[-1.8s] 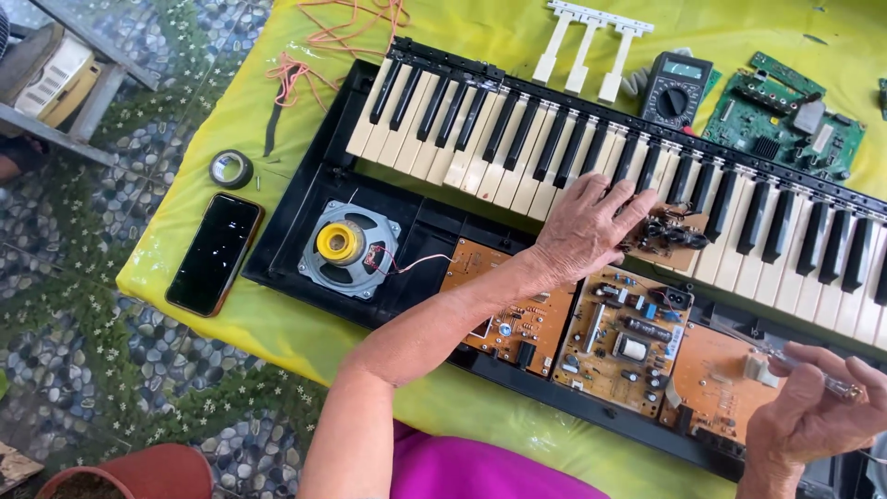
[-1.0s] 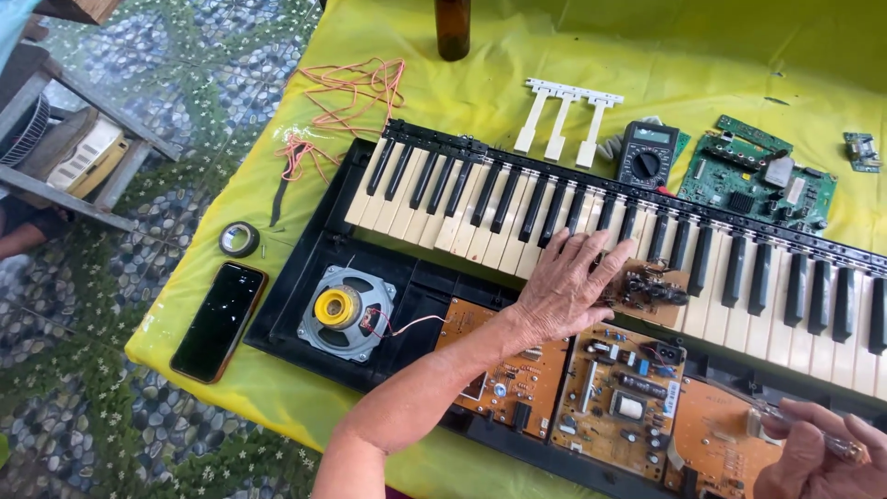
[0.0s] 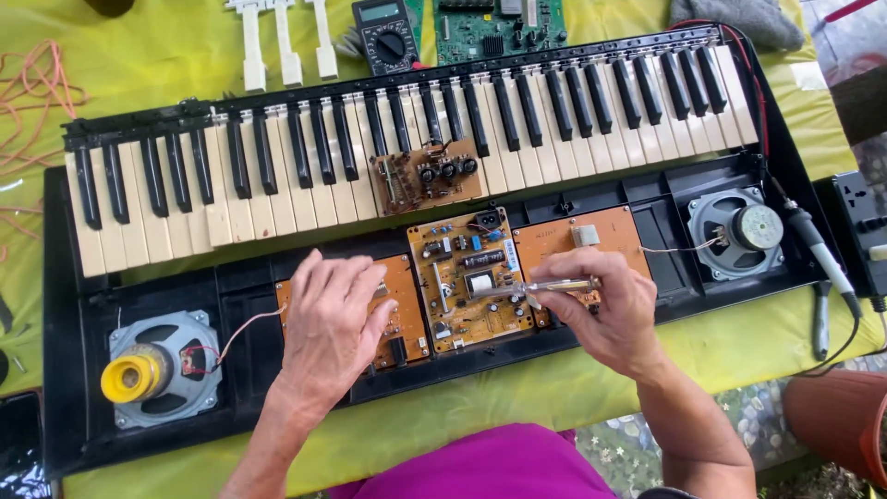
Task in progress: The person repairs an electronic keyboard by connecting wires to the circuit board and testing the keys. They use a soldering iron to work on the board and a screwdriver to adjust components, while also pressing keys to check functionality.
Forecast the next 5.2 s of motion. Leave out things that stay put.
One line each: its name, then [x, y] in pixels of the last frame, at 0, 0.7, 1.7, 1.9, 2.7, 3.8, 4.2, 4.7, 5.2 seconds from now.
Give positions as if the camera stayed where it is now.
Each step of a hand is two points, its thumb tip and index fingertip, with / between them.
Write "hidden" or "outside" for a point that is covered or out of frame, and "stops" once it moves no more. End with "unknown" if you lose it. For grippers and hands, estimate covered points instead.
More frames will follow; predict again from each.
clear-handled tester screwdriver: [543, 287] [636, 271] [556, 192] [543, 193] [506, 194] [517, 221] [524, 236] [541, 256] [548, 252]
power supply circuit board with green underside: [470, 277] [467, 277] [479, 281] [465, 297] [468, 278] [464, 285] [466, 285] [481, 276] [476, 257]
left hand: [395, 300]/[384, 269] [453, 280]/[427, 287] [437, 259]/[433, 279] [451, 250]/[454, 267] [403, 259]/[413, 255] [422, 281]/[408, 255] [428, 287]/[414, 256] [491, 326]/[479, 256] [493, 323]/[499, 247]
right hand: [536, 289]/[560, 266] [640, 277]/[688, 263] [533, 232]/[517, 169] [508, 238]/[476, 192] [488, 227]/[490, 217] [476, 235]/[474, 209] [492, 244]/[487, 221] [521, 262]/[513, 255] [523, 292]/[500, 263]

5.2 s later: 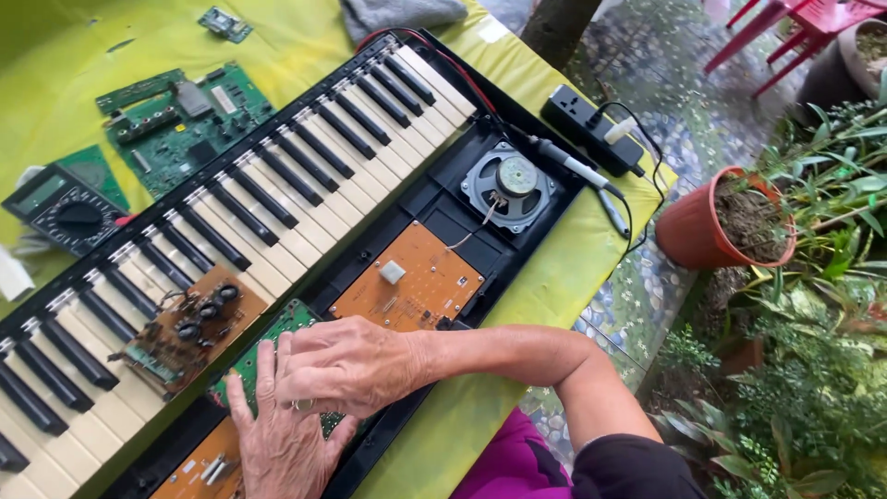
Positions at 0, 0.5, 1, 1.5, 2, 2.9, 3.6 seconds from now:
clear-handled tester screwdriver: [301, 367] [336, 334] [329, 340] [322, 346] [314, 352] [593, 166] [510, 313]
power supply circuit board with green underside: [294, 371] [303, 376] [307, 377] [309, 376] [315, 377] [302, 384] [307, 386]
soldering iron with white-grey handle: [571, 164] [571, 164] [571, 164] [571, 164] [571, 164] [570, 163] [448, 305]
left hand: [358, 410]/[311, 346] [367, 407]/[305, 345] [368, 408]/[304, 351] [363, 411]/[304, 359] [367, 415]/[312, 368] [363, 411]/[316, 365] [389, 408]/[353, 374]
right hand: [309, 416]/[279, 396] [311, 365]/[302, 347] [308, 375]/[289, 348] [311, 371]/[304, 357] [343, 332]/[359, 311] [571, 178]/[592, 164] [488, 316]/[487, 295]

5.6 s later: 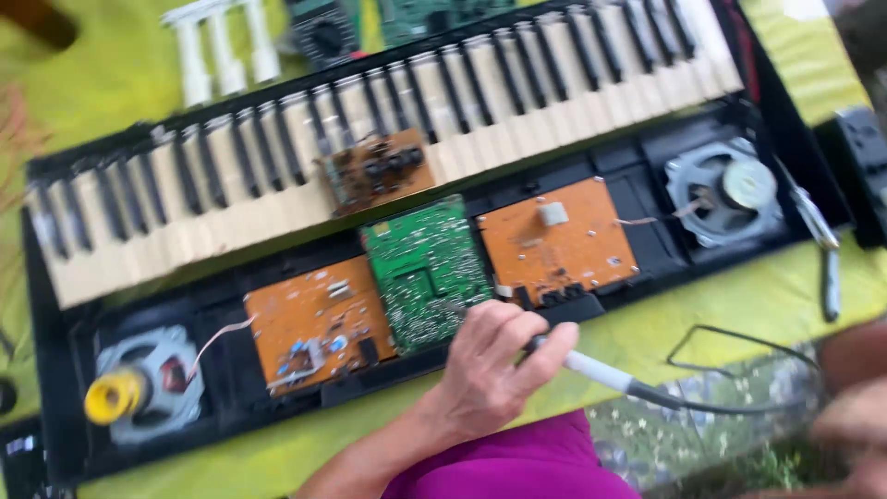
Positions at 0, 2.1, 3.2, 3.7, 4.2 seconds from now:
small brush with dark grey handle: [830, 281] [830, 281] [830, 281] [818, 252] [801, 214]
left hand: [553, 353]/[571, 332] [498, 412]/[480, 366] [490, 424]/[485, 372] [486, 424]/[481, 380] [473, 433]/[461, 411]
right hand: [840, 427]/[810, 403] [590, 446]/[575, 428] [847, 310]/[867, 307] unknown

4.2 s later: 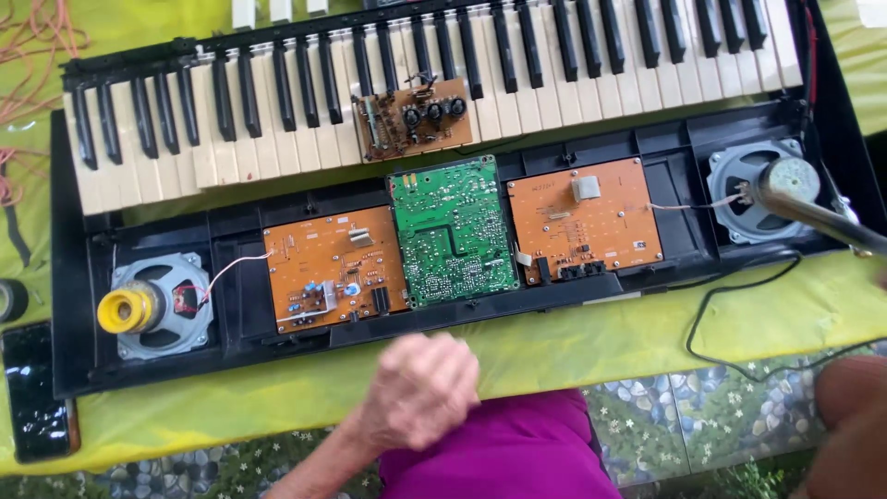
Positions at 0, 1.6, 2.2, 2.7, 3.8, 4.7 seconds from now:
small brush with dark grey handle: [825, 219] outside [537, 3] outside outside [752, 61]
left hand: [472, 384]/[462, 366] [373, 172]/[349, 141] [371, 175]/[354, 143] stops
right hand: outside/[852, 266] outside outside outside outside [731, 42]/[734, 48]

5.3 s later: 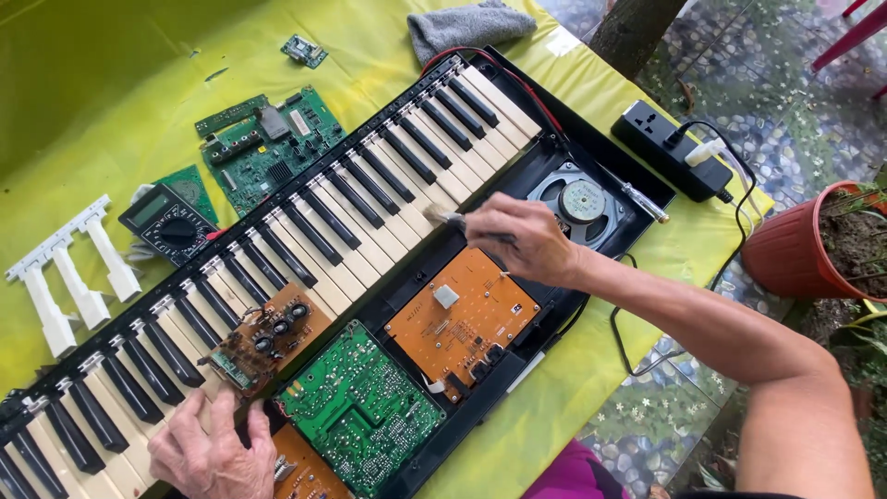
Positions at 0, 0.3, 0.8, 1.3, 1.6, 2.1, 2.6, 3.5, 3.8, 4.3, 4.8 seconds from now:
small brush with dark grey handle: [468, 226] [397, 146] [460, 155] [492, 198] [459, 97] [493, 172] [499, 188] [471, 92] [520, 157] [507, 143] [462, 98]
left hand: [257, 397]/[230, 387] [249, 398]/[231, 389] [255, 402]/[229, 390] [253, 399]/[228, 387] [262, 400]/[219, 383] [426, 259]/[388, 207] [420, 254]/[395, 200] [419, 252]/[381, 202] stops
right hand: [462, 231]/[459, 226] [388, 152]/[391, 147] [457, 152]/[454, 149] [487, 198]/[488, 196] [450, 108]/[452, 103] [476, 181]/[473, 171] [492, 192]/[492, 188] [465, 94]/[471, 102] [513, 151]/[522, 157] [499, 137]/[507, 141] [458, 98]/[458, 105]

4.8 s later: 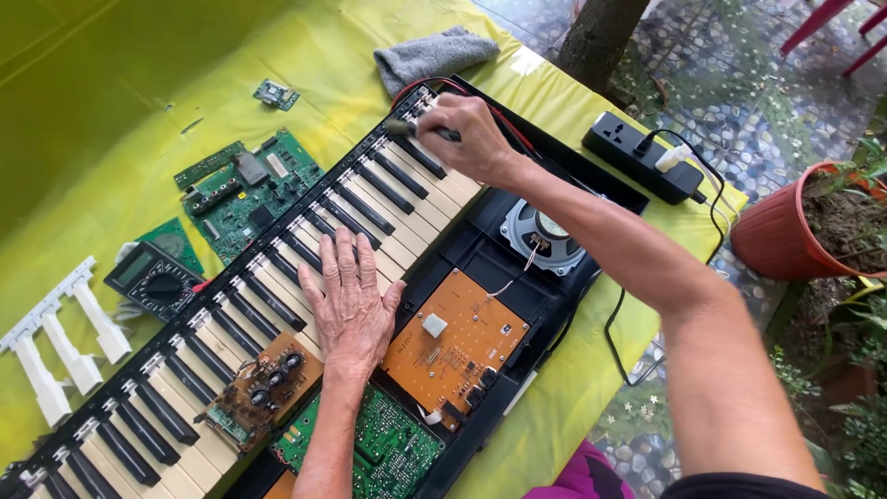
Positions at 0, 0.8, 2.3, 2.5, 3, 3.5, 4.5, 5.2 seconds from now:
small brush with dark grey handle: [427, 132] [506, 178] [446, 126] [504, 171] [483, 132] [465, 116] [437, 253] [386, 239]
left hand: [403, 282]/[362, 237] [405, 283]/[365, 240] [404, 280]/[363, 237] [403, 282]/[363, 239] [403, 283]/[364, 240] [402, 284]/[362, 239] [399, 286]/[349, 239] [407, 353]/[361, 310]
right hand: [424, 132]/[424, 139] [490, 183]/[494, 189] [436, 135]/[441, 136] [498, 171]/[502, 176] [473, 143]/[476, 142] [457, 128]/[460, 127] [428, 262]/[425, 266] [373, 248]/[373, 252]

